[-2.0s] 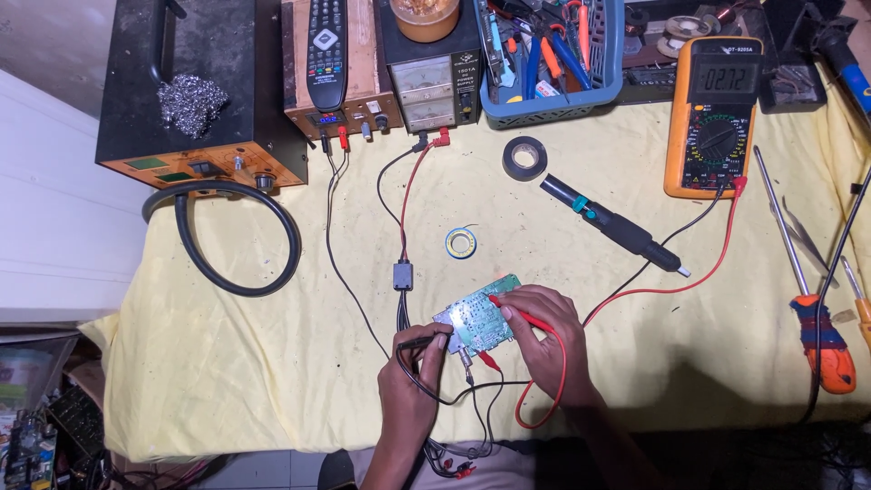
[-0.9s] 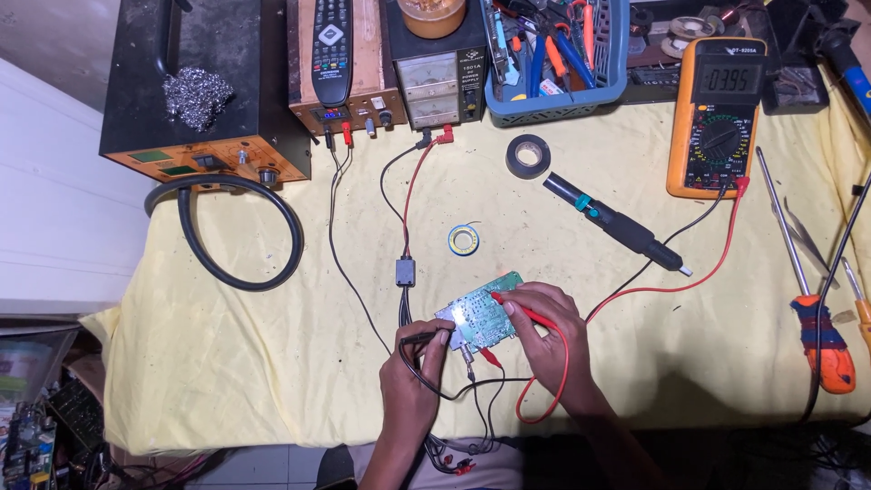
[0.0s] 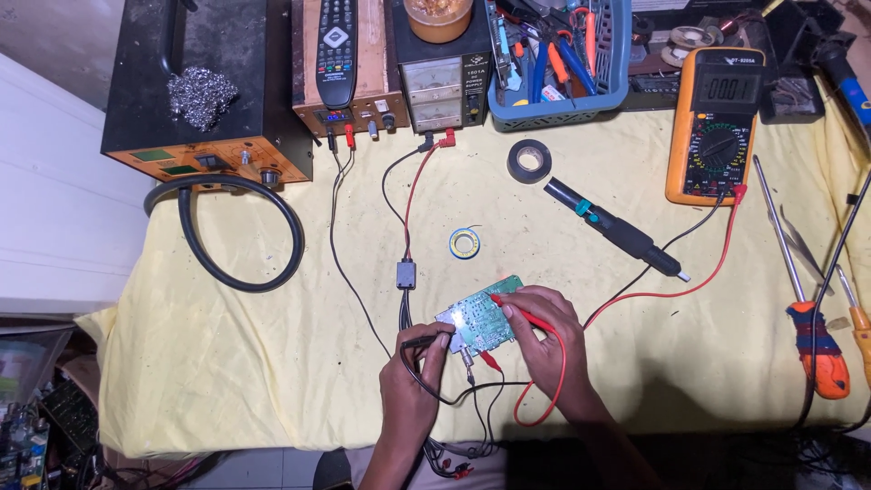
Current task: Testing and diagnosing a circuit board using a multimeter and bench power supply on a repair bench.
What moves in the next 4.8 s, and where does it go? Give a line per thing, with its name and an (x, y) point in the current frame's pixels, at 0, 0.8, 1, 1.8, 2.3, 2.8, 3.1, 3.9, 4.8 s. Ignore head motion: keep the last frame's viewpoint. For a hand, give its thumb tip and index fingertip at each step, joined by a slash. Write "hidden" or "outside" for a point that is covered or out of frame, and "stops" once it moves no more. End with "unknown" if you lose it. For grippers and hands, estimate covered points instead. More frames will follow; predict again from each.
red multimeter probe: (525, 316) (527, 312) (529, 313) (527, 314) (528, 316) (528, 317) (528, 316) (527, 316) (503, 329)
right hand: (509, 310)/(500, 299) (511, 307)/(502, 297) (514, 308)/(502, 299) (511, 308)/(502, 299) (512, 308)/(501, 299) (511, 307)/(500, 300) (512, 309)/(501, 300) (512, 308)/(501, 301) (482, 328)/(475, 314)

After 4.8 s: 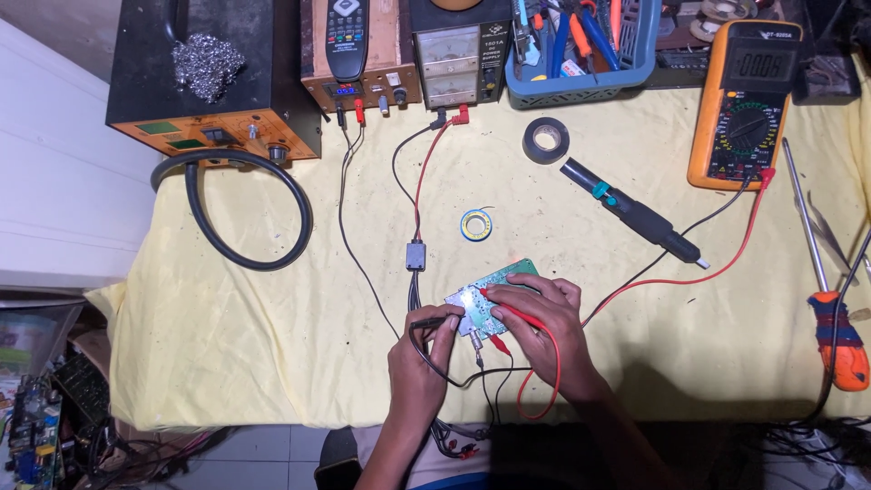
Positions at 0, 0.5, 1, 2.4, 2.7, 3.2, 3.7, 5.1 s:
red multimeter probe: (514, 312) (514, 312) (513, 312) (576, 288) (577, 289) (577, 289) (581, 290) (550, 293)
right hand: (493, 311)/(485, 296) (494, 312)/(484, 297) (492, 314)/(483, 297) (569, 282)/(557, 272) (570, 279)/(557, 273) (572, 279)/(556, 275) (576, 281)/(559, 279) (534, 289)/(524, 280)

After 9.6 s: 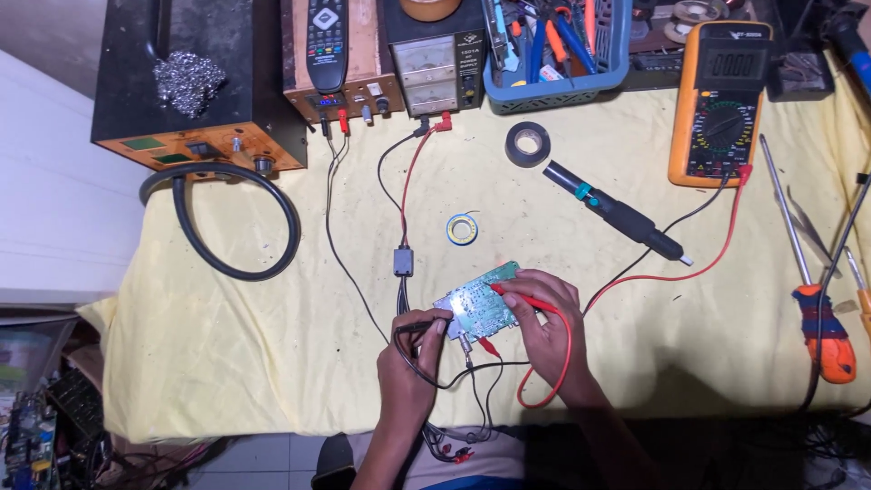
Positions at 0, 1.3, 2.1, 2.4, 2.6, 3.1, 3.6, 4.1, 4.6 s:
red multimeter probe: (525, 298) (526, 299) (526, 299) (526, 299) (527, 301) (561, 301) (571, 313) (581, 319) (583, 317)
right hand: (507, 296)/(497, 288) (507, 297)/(496, 288) (508, 297)/(495, 289) (508, 297)/(495, 291) (509, 298)/(496, 292) (563, 289)/(541, 299) (562, 313)/(548, 296) (576, 314)/(557, 302) (577, 312)/(558, 302)

